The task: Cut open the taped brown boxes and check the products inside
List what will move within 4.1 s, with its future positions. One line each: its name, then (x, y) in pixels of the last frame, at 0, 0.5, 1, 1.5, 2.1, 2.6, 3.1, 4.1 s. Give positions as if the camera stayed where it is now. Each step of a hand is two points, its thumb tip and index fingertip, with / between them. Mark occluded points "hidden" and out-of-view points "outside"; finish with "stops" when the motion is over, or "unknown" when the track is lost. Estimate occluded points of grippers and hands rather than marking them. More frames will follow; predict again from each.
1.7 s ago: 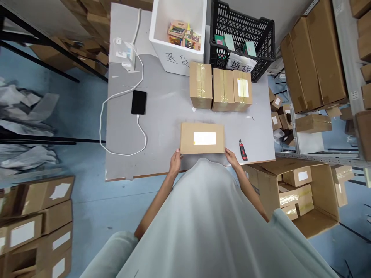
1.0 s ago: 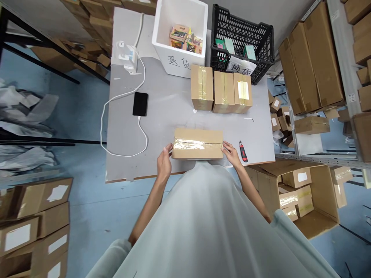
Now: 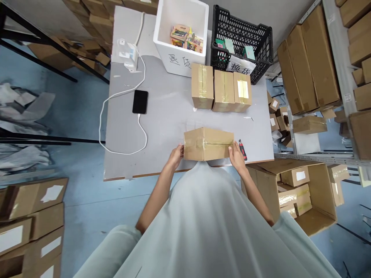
long taped brown box with white label: (208, 144) (199, 143) (200, 147) (216, 145) (200, 147) (202, 148) (208, 147) (214, 155)
left hand: (182, 141)/(188, 146) (181, 143)/(182, 140) (180, 149)/(182, 147) (195, 143)/(198, 147) (178, 148)/(178, 145) (180, 143)/(182, 148) (189, 142)/(191, 150) (193, 145)/(195, 151)
right hand: (227, 147)/(230, 140) (216, 148)/(213, 141) (205, 156)/(207, 141) (234, 147)/(236, 139) (218, 148)/(221, 140) (214, 153)/(218, 144) (220, 151)/(223, 142) (232, 154)/(238, 144)

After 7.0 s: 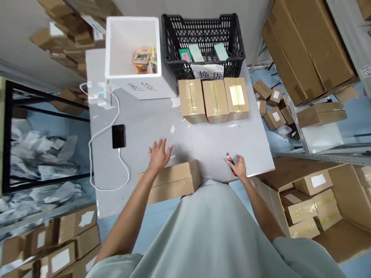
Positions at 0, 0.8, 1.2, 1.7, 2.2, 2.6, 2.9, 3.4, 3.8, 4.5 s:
long taped brown box with white label: (171, 181) (178, 177) (181, 176) (182, 176) (182, 175) (181, 175) (180, 175) (177, 180) (168, 183) (196, 174)
red and black utility knife: (231, 164) (198, 177) (138, 203) (135, 201) (133, 200) (152, 193) (195, 182) (203, 179) (205, 173) (191, 182)
left hand: (172, 146)/(166, 139) (153, 203)/(148, 173) (154, 203)/(148, 172) (154, 203)/(149, 172) (155, 203)/(150, 171) (155, 200)/(150, 171) (153, 199)/(151, 170) (162, 179)/(149, 172) (140, 184)/(134, 176) unknown
right hand: (228, 161)/(236, 156) (203, 157)/(208, 162) (150, 192)/(164, 185) (150, 194)/(162, 187) (151, 190)/(160, 186) (169, 185)/(175, 183) (202, 178)/(208, 176) (203, 177)/(206, 176) (204, 169)/(203, 169) (198, 175)/(201, 164)

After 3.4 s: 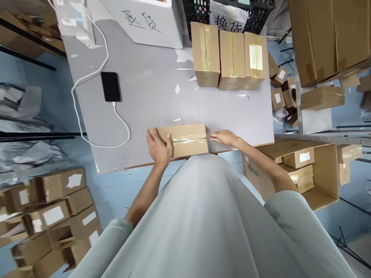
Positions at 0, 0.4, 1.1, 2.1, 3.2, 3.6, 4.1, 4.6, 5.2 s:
long taped brown box with white label: (181, 141) (172, 143) (200, 137) (202, 136) (200, 135) (202, 137) (202, 136) (200, 135) (197, 135)
red and black utility knife: (213, 138) (214, 135) (211, 132) (177, 151) (178, 146) (182, 149) (191, 159) (231, 138) (226, 140)
left hand: (170, 135)/(155, 127) (147, 136)/(137, 129) unknown
right hand: (212, 138)/(212, 139) (211, 133)/(208, 134) (212, 131)/(214, 123) (183, 150)/(184, 143) (187, 152)/(187, 146) (189, 155)/(190, 151) (195, 161)/(196, 155) (228, 138)/(226, 138) (223, 140)/(221, 134)

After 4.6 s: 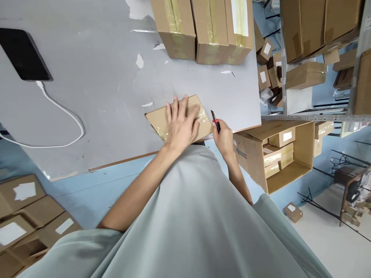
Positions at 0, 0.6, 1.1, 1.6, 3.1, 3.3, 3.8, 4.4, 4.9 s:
long taped brown box with white label: (179, 121) (174, 122) (172, 122) (170, 122) (176, 123) (177, 122) (179, 124) (166, 127) (157, 127)
red and black utility knife: (216, 123) (210, 126) (208, 126) (207, 126) (208, 130) (208, 128) (211, 137) (218, 125) (204, 130)
left hand: (201, 120)/(200, 107) (197, 121)/(197, 110) (200, 120)/(199, 112) (200, 120)/(199, 111) (201, 123)/(199, 114) (200, 124)/(200, 113) (198, 123)/(198, 113) (150, 133)/(131, 119) (117, 139)/(117, 131)
right hand: (213, 123)/(211, 123) (208, 126)/(205, 119) (206, 127)/(206, 120) (205, 126)/(206, 120) (209, 136)/(209, 131) (209, 134)/(208, 132) (210, 138)/(207, 137) (211, 118)/(213, 122) (192, 122)/(198, 123)

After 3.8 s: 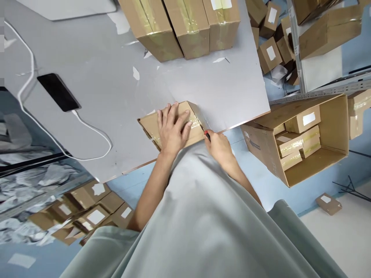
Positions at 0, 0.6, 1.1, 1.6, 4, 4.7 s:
long taped brown box with white label: (172, 126) (163, 131) (156, 131) (160, 128) (151, 131) (165, 120)
red and black utility knife: (207, 134) (217, 119) (202, 127) (190, 124) (201, 124) (196, 114)
left hand: (191, 122)/(190, 111) (148, 139)/(131, 128) (125, 147)/(126, 140) (135, 138)/(139, 129) (116, 142)/(116, 138) unknown
right hand: (205, 135)/(204, 135) (209, 113)/(211, 117) (188, 121)/(195, 121) (179, 120)/(187, 119) (187, 120)/(194, 123) (182, 115)/(194, 118)

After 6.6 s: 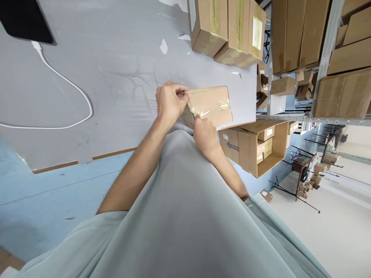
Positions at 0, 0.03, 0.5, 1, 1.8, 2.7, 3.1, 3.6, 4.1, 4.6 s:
red and black utility knife: (195, 117) (196, 118) (194, 122) (195, 122) (234, 117) (229, 110) (230, 111) stops
left hand: (189, 97)/(191, 92) (189, 97)/(191, 92) (190, 96)/(193, 93) (188, 95)/(189, 92) (225, 111)/(222, 108) (228, 120)/(228, 107) (231, 124)/(230, 107) stops
right hand: (197, 125)/(192, 125) (196, 126)/(190, 125) (196, 127)/(191, 125) (206, 130)/(199, 129) (234, 117)/(231, 109) (231, 116)/(231, 106) (229, 114)/(231, 106) unknown

